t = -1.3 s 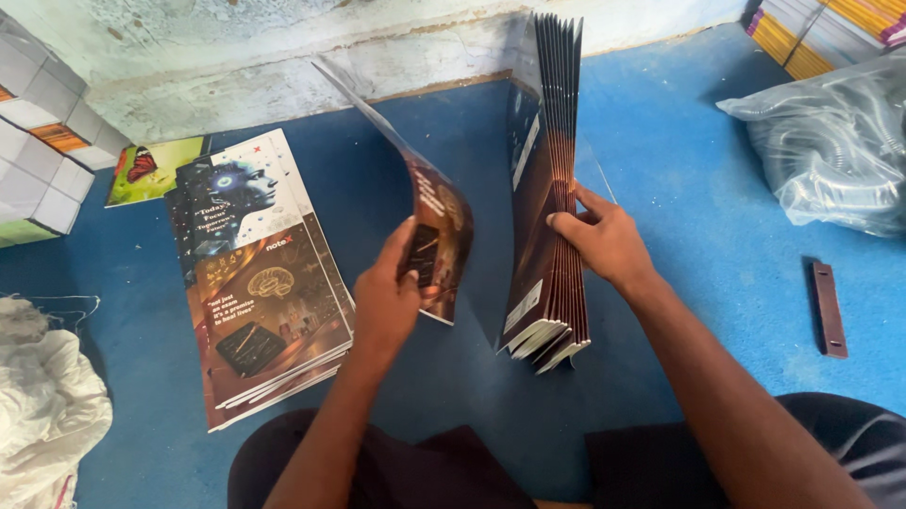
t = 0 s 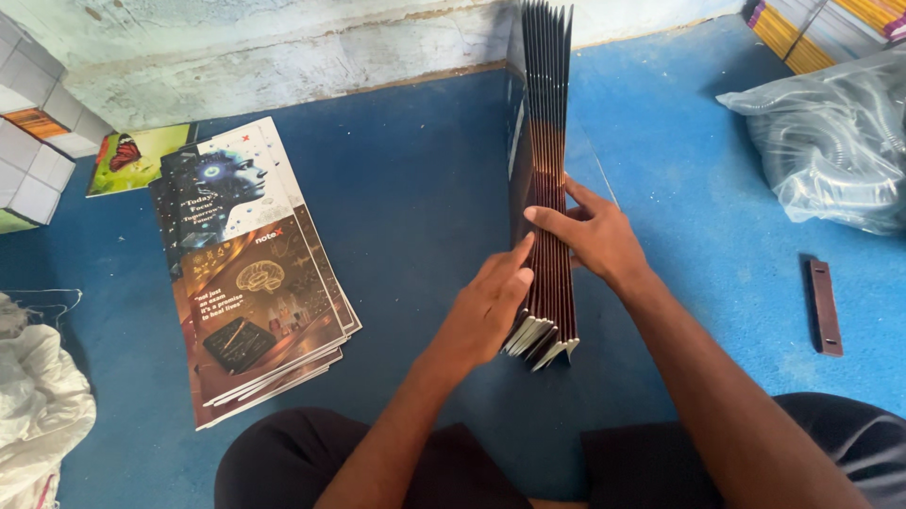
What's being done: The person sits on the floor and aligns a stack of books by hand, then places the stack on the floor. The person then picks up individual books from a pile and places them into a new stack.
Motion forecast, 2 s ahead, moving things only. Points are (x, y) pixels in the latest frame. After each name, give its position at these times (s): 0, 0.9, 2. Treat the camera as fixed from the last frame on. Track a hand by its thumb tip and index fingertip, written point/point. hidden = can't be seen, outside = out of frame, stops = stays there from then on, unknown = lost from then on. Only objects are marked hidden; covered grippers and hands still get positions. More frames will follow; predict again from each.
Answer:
left hand: (523, 271)/(526, 237) (325, 248)/(315, 237) (244, 340)/(189, 336)
right hand: (535, 213)/(559, 174) (550, 211)/(560, 174) (556, 211)/(564, 176)

